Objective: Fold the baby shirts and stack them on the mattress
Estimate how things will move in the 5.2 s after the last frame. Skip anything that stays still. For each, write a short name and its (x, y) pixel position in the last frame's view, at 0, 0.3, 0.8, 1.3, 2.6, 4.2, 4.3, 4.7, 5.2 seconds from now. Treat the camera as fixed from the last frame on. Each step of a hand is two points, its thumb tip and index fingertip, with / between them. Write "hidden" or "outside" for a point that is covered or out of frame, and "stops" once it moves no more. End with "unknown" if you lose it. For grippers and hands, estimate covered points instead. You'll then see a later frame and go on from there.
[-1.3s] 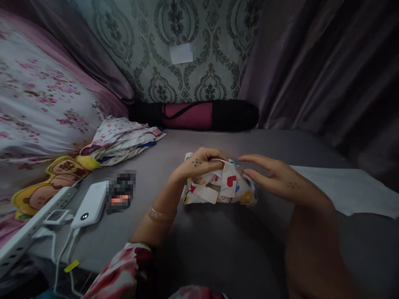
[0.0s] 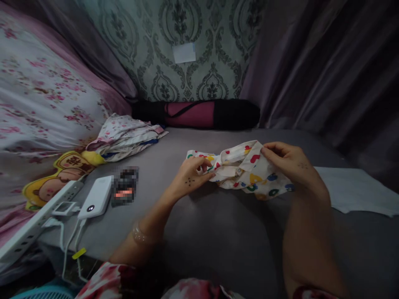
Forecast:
white baby shirt with colorful letter print: (240, 170) (239, 169) (231, 147) (212, 132) (228, 147) hidden (238, 187) (212, 200) (214, 190)
left hand: (215, 173)/(212, 169) (207, 164)/(204, 162) (195, 113)/(190, 119) (172, 55)/(165, 56) (195, 61)/(191, 68) unknown
right hand: (259, 148)/(259, 150) (258, 147)/(256, 149) (253, 122)/(251, 123) (281, 56)/(281, 61) (261, 67)/(267, 78) unknown

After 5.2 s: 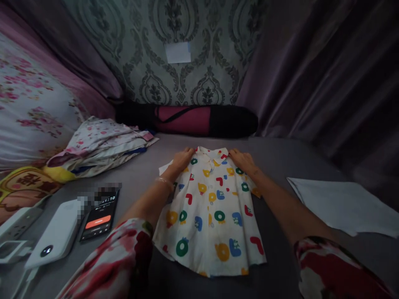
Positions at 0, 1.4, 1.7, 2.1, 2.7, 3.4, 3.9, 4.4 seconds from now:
white baby shirt with colorful letter print: (211, 208) (211, 203) (211, 204) (212, 203) (209, 199) (212, 201) (218, 198) (214, 202)
left hand: (195, 154)/(194, 155) (216, 158)/(219, 155) (229, 166)/(231, 163) (231, 169)/(228, 161) (276, 265)/(268, 253) (273, 247)/(273, 250) (228, 216)/(230, 219) (170, 164)/(165, 163)
right hand: (230, 157)/(229, 157) (257, 164)/(259, 167) (259, 164)/(257, 165) unknown

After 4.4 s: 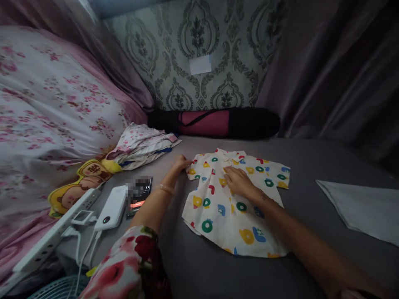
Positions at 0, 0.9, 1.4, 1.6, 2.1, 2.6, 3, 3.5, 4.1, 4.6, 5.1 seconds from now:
left hand: (192, 163)/(187, 162) (186, 157)/(186, 157) (184, 166)/(180, 169) (187, 184)/(184, 189) (186, 205)/(182, 203) (188, 199)/(181, 210) (190, 200)/(187, 209) (185, 208)/(177, 211) (217, 160)/(216, 154) (224, 164)/(219, 156) (213, 168)/(208, 159)
right hand: (226, 175)/(223, 172) (209, 169)/(213, 160) (210, 159)/(215, 152) (209, 159)/(215, 152) (228, 156)/(234, 151) (218, 157)/(220, 150) (223, 154)/(225, 149) (233, 154)/(237, 150) (220, 158)/(220, 152) (236, 158)/(243, 154) (252, 167)/(255, 160)

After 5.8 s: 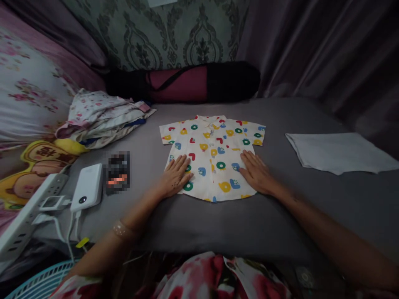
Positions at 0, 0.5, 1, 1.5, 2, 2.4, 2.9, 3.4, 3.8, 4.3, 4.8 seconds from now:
left hand: (192, 174)/(189, 159) (206, 190)/(205, 174) (211, 222)/(211, 195) (189, 191)/(184, 174) (169, 181)/(166, 188) (191, 156)/(185, 164) (267, 135)/(263, 134) (262, 136)/(262, 133) (257, 119)/(256, 121) (220, 122)/(217, 123) (213, 129)/(211, 121)
right hand: (240, 169)/(240, 155) (220, 195)/(215, 177) (219, 217)/(208, 197) (235, 188)/(230, 169) (257, 167)/(252, 166) (263, 172)/(263, 178) (261, 175)/(263, 180) (255, 182)/(255, 172) (258, 185)/(253, 171) (250, 187)/(241, 171) (244, 191)/(236, 191)

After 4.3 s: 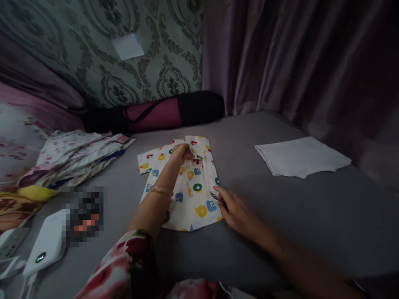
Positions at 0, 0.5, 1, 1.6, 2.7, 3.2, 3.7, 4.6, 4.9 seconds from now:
white baby shirt with colorful letter print: (185, 181) (183, 182) (178, 182) (177, 183) (186, 186) (189, 186) (179, 187) (178, 185) (176, 187)
left hand: (192, 144)/(190, 145) (188, 151)/(185, 144) (200, 192)/(202, 179) (206, 204)/(210, 198) (175, 184)/(178, 181) (140, 187)/(141, 192) (145, 192)/(146, 194) (143, 198)/(147, 198) (148, 194)/(150, 194)
right hand: (223, 205)/(213, 191) (215, 212)/(209, 213) (206, 194)/(204, 177) (202, 167)/(198, 161) (192, 150)/(195, 143) (193, 146)/(198, 140) (143, 162)/(143, 165) (144, 156)/(142, 157) (159, 144)/(157, 138)

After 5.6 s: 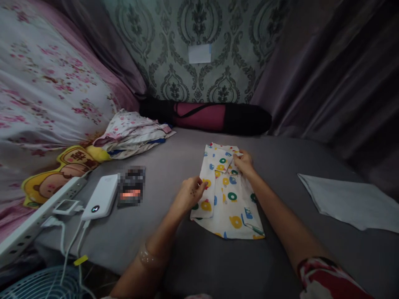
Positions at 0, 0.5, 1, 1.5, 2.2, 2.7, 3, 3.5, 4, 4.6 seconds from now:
left hand: (206, 183)/(204, 188) (219, 199)/(216, 185) (221, 207)/(215, 187) unknown
right hand: (233, 154)/(237, 151) (207, 153)/(210, 146) (206, 151)/(209, 145) (201, 153)/(204, 147) (208, 152)/(211, 145) (214, 157)/(218, 151) (220, 155)/(227, 149) (214, 167)/(215, 158) (200, 181)/(204, 170) (189, 208)/(191, 190)

